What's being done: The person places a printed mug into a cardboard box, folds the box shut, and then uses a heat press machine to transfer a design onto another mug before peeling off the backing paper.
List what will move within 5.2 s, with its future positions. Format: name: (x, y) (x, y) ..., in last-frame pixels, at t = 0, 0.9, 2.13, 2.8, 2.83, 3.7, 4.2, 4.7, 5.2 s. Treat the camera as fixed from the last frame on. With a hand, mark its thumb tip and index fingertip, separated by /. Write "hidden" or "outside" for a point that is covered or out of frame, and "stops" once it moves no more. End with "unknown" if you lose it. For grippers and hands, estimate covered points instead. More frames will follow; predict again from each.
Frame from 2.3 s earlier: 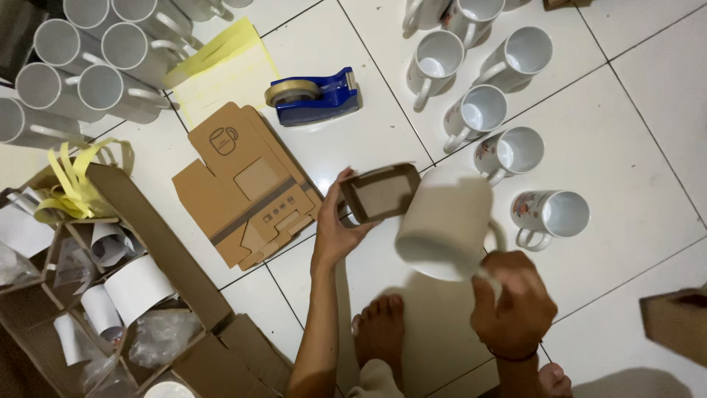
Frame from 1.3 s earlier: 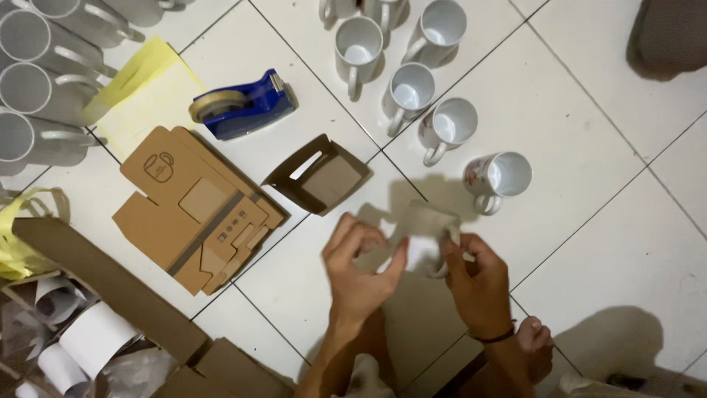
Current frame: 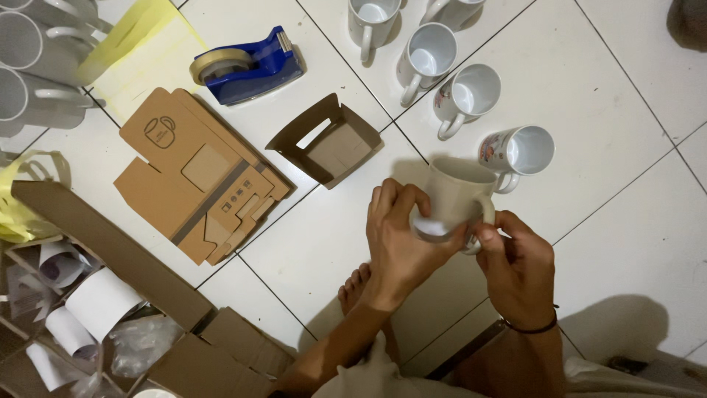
white printed mug: (458, 197) (465, 193) (483, 212) (466, 200) (467, 197) (288, 279) (138, 369) (228, 284) (242, 278)
white printed transfer paper: (453, 205) (458, 202) (403, 181) (416, 305) (415, 313) (140, 312) outside (124, 364) (164, 329)
left hand: (465, 221)/(424, 221) (471, 215)/(451, 219) (319, 133)/(288, 124) (295, 337)/(322, 333) (296, 335)/(313, 328) (92, 383)/(95, 344) outside (130, 370)/(65, 380) (157, 348)/(158, 342)
right hand: (486, 228)/(469, 231) (488, 225)/(476, 238) (476, 270)/(483, 258) (474, 253)/(480, 238) (474, 251)/(481, 236) (327, 292)/(327, 291) (182, 369)/(187, 355) (269, 294)/(266, 288) (281, 289)/(281, 282)

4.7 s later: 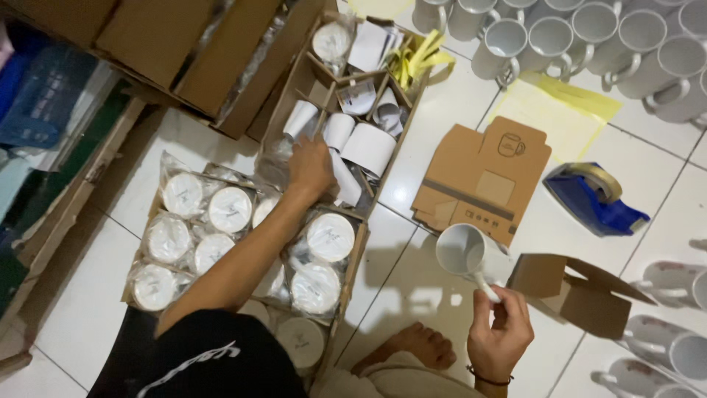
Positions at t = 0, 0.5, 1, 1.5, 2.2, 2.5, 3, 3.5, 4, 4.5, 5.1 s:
white printed mug: (472, 255) (476, 262) (501, 274) (546, 303) outside outside outside (690, 363) (650, 344) (619, 344) (654, 355)
white printed transfer paper: (344, 179) (359, 190) (371, 194) (355, 178) stops
brown cardboard mug box: (574, 294) (574, 294) (574, 294) (574, 294) (598, 291) (606, 300) (593, 319) (597, 339) (608, 336) (585, 344) (582, 347)
left hand: (333, 182)/(317, 141) (343, 190)/(339, 185) (355, 188)/(360, 185) (324, 164)/(311, 169) (580, 332)/(579, 253) (589, 330)/(602, 274) (572, 334)/(597, 280) (567, 343)/(606, 306) (562, 335)/(603, 298) (553, 333)/(598, 303) (598, 351)/(628, 343)
right hand: (483, 294)/(485, 289) (485, 300)/(488, 297) (498, 313)/(504, 311) (515, 334)/(511, 333) outside outside outside (635, 389)/(627, 388) (622, 376)/(628, 377) (590, 364)/(578, 360) (581, 352)/(603, 351)

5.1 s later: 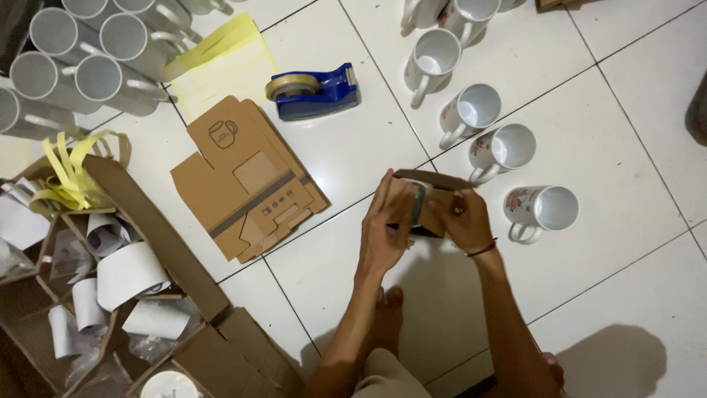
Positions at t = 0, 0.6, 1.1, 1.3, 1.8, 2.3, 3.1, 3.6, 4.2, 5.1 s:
brown cardboard mug box: (425, 203) (425, 192) (416, 175) (409, 173) (404, 177) (407, 178) (510, 267) (652, 308) stops
left hand: (412, 213)/(416, 185) (416, 210)/(408, 181) (412, 194)/(415, 174) (398, 192)/(381, 163) (385, 192)/(376, 178) (392, 190)/(382, 179) (476, 297)/(448, 235) (491, 281)/(476, 229) (357, 200)/(351, 190) (248, 202)/(186, 220)
right hand: (434, 202)/(443, 182) (500, 160)/(434, 156) (411, 188)/(412, 147) (403, 193)/(397, 162) (398, 207)/(383, 179) (395, 206)/(410, 168) (480, 279)/(535, 273) (624, 304)/(692, 325) (514, 216)/(525, 211) (268, 201)/(277, 183)

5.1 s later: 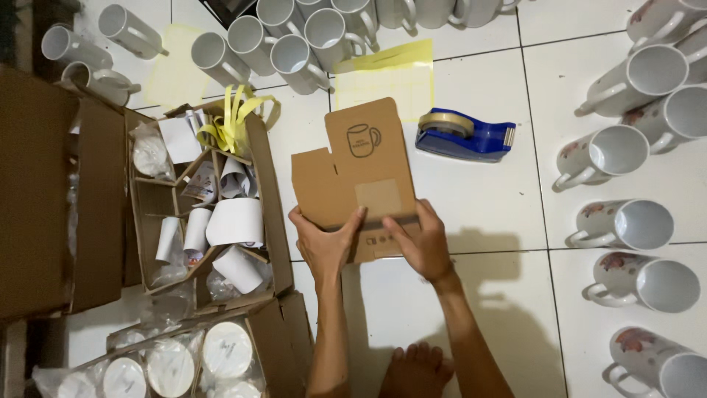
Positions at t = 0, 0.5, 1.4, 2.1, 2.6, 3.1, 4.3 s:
brown cardboard mug box: (356, 186) (416, 201) (545, 271) (547, 301) (536, 300) (526, 298) (579, 262)
left hand: (367, 214)/(306, 204) (415, 236)/(411, 226) (522, 326)/(550, 245) (565, 296)/(535, 230) (517, 283)/(526, 249) (523, 298)/(493, 230) (563, 397)/(583, 291)
right hand: (383, 220)/(397, 207) (438, 275)/(486, 208) (699, 337)/(561, 274) (589, 330)/(627, 268) (618, 352)/(593, 296) (587, 335)/(603, 320) (557, 312)/(656, 288)

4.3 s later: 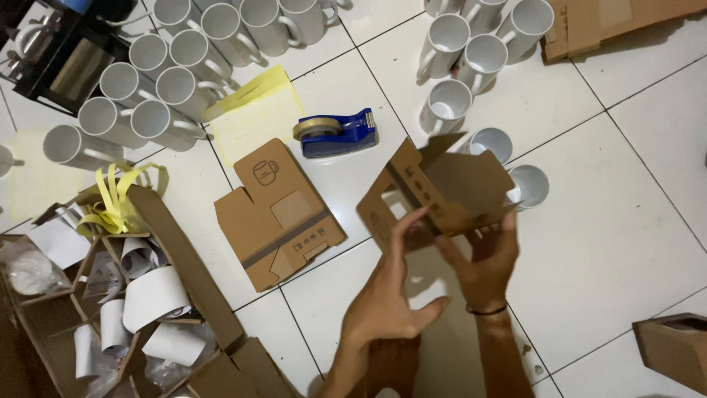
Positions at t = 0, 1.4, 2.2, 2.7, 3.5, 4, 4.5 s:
brown cardboard mug box: (440, 193) (399, 269) (403, 262) (403, 273) (402, 284) (410, 290) (408, 278)
left hand: (445, 298)/(424, 210) (380, 238)/(387, 233) (405, 269)/(398, 225) (396, 243)/(393, 242) (406, 272)/(391, 256) (398, 273)/(383, 271) (398, 279)/(391, 269)
right hand: (439, 239)/(491, 188) (425, 265)/(425, 221) (413, 265)/(410, 222) (414, 272)/(405, 246) (403, 292)/(400, 287) (410, 298)/(416, 297) (424, 261)/(407, 254)

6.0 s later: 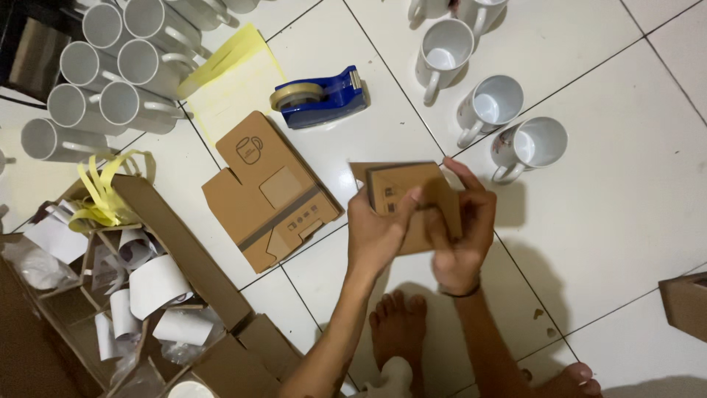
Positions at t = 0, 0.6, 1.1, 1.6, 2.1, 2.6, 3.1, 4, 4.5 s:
brown cardboard mug box: (409, 207) (403, 207) (416, 208) (416, 213) (414, 213) (428, 214) (424, 219) (285, 199) (282, 196)
left hand: (430, 188)/(411, 188) (415, 196)/(401, 204) (438, 211)/(420, 198) (427, 213)/(412, 205) (430, 220)/(410, 208) (442, 259)/(425, 202) (437, 238)/(435, 229) (297, 201)/(284, 217) (290, 202)/(286, 197)
right hand: (434, 204)/(457, 203) (421, 212)/(441, 190) (445, 219)/(461, 146) (440, 223)/(433, 177) (435, 220)/(437, 179) (432, 217)/(452, 173) (436, 233)/(450, 174) (341, 87)/(347, 93) (343, 89)/(359, 86)

